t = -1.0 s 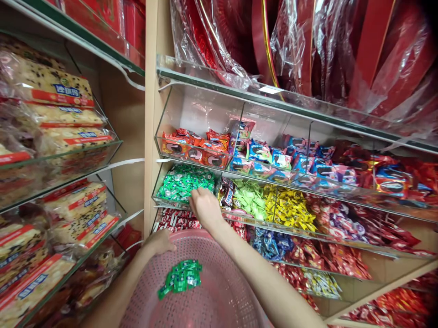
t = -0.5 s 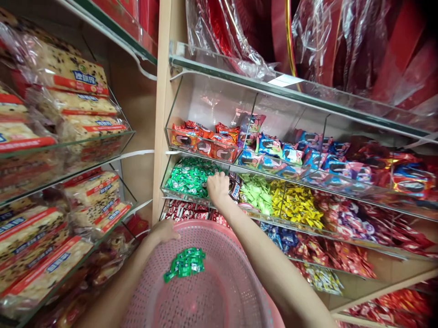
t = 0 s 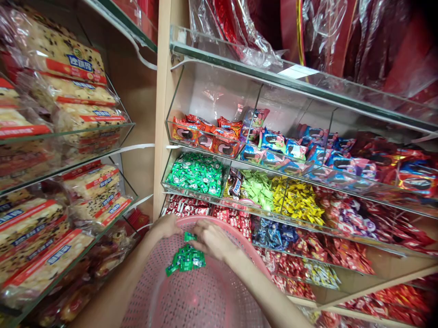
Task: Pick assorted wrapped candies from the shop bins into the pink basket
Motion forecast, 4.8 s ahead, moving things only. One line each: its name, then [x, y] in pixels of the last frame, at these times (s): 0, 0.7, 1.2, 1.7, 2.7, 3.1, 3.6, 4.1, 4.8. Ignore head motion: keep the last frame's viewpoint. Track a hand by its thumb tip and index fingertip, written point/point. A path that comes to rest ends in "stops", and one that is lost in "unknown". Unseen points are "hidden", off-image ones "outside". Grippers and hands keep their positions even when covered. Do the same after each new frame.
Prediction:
pink plastic basket: [197, 282] [199, 284] [200, 277] [198, 270] [196, 283] [198, 284] [199, 280] [196, 278] [197, 278]
green wrapped candy: [188, 237] [191, 248] hidden hidden hidden hidden hidden hidden hidden
green wrapped candy: hidden hidden hidden hidden [185, 234] [182, 249] hidden hidden hidden
right hand: [192, 244]/[194, 238] [195, 256]/[197, 258] [190, 259]/[194, 257] [201, 175]/[196, 172] [188, 239]/[185, 234] [187, 255]/[185, 249] [184, 252]/[183, 248] [192, 211]/[195, 212] [208, 179]/[207, 179]

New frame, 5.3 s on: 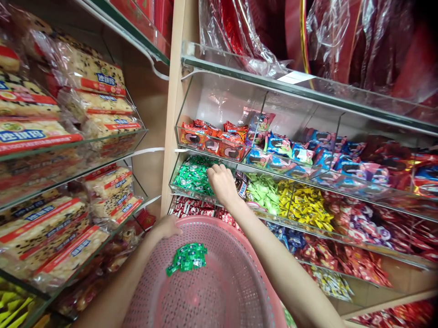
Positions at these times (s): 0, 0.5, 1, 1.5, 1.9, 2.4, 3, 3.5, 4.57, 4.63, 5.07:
pink plastic basket: [202, 281] [201, 283] [200, 285] [201, 289] [201, 291] [202, 291] [201, 290] [200, 289] [201, 282] [200, 283] [203, 280]
green wrapped candy: hidden [198, 233] [202, 248] [204, 248] [198, 248] hidden hidden hidden hidden hidden hidden
right hand: [210, 176]/[208, 176] [201, 229]/[201, 230] [205, 257]/[205, 246] [208, 255]/[205, 246] [204, 254]/[196, 243] [192, 262]/[186, 259] [190, 261]/[188, 264] [188, 260]/[190, 258] [215, 187]/[217, 188] [217, 187]/[217, 187] [222, 182]/[222, 182]

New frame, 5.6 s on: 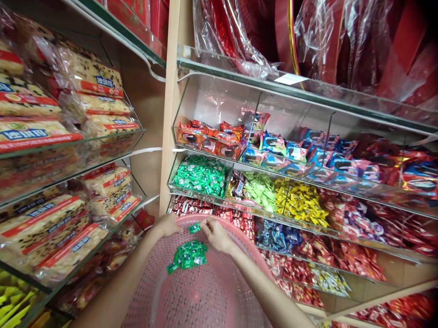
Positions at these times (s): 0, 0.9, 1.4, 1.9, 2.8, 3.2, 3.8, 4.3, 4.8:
green wrapped candy: [195, 228] [206, 247] [206, 247] [203, 247] [201, 245] hidden hidden hidden hidden
green wrapped candy: hidden hidden hidden hidden hidden hidden hidden [208, 183] [190, 243]
right hand: [200, 224]/[202, 230] [210, 246]/[211, 251] [210, 245]/[211, 250] [207, 244]/[208, 252] [204, 244]/[204, 246] unknown

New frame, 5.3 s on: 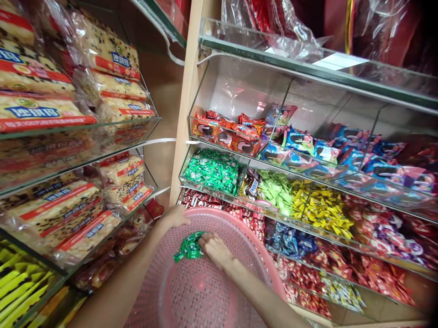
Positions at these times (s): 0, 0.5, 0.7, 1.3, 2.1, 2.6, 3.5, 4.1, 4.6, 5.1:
pink plastic basket: [205, 274] [205, 269] [204, 265] [205, 261] [203, 266] [205, 270] [205, 271] [207, 265] stops
green wrapped candy: hidden hidden hidden [218, 173] [204, 190] [190, 240] hidden hidden hidden hidden
right hand: [203, 244]/[201, 247] [201, 225]/[202, 226] [212, 183]/[211, 182] [217, 178]/[218, 174] [208, 197]/[208, 193] [197, 254]/[195, 244] [194, 253]/[194, 245] [194, 260]/[194, 245] [200, 199]/[199, 196] [206, 185]/[203, 186]

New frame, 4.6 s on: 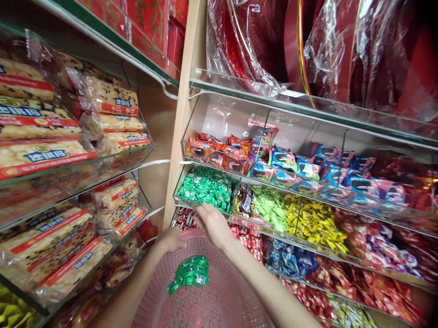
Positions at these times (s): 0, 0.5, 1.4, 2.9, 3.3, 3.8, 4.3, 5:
pink plastic basket: [203, 292] [201, 295] [204, 304] [202, 297] [203, 297] [200, 304] [200, 305] [201, 309]
green wrapped candy: hidden hidden hidden hidden hidden [197, 213] [205, 259] [203, 263]
right hand: [195, 220]/[194, 216] [200, 205]/[198, 205] [196, 263]/[194, 268] [212, 197]/[212, 194] [213, 196]/[212, 193] [204, 217]/[205, 218] [209, 258]/[209, 257] [203, 257]/[209, 260]

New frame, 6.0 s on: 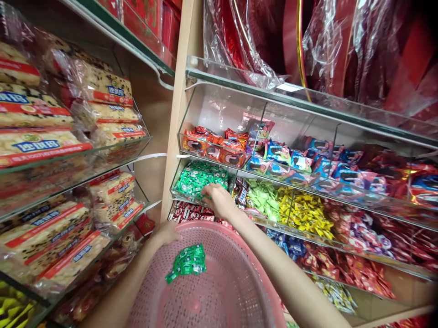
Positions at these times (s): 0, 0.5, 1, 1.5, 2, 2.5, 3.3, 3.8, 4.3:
green wrapped candy: hidden hidden [201, 195] [207, 197] [189, 254] hidden hidden hidden hidden
green wrapped candy: hidden hidden hidden hidden hidden hidden hidden [205, 194] [193, 240]
right hand: [205, 200]/[202, 198] [205, 197]/[202, 195] [207, 201]/[203, 195] [203, 205]/[202, 200] [195, 265]/[189, 260] [190, 263]/[187, 260] [204, 194]/[206, 192] [208, 194]/[211, 191] [192, 246]/[194, 241]

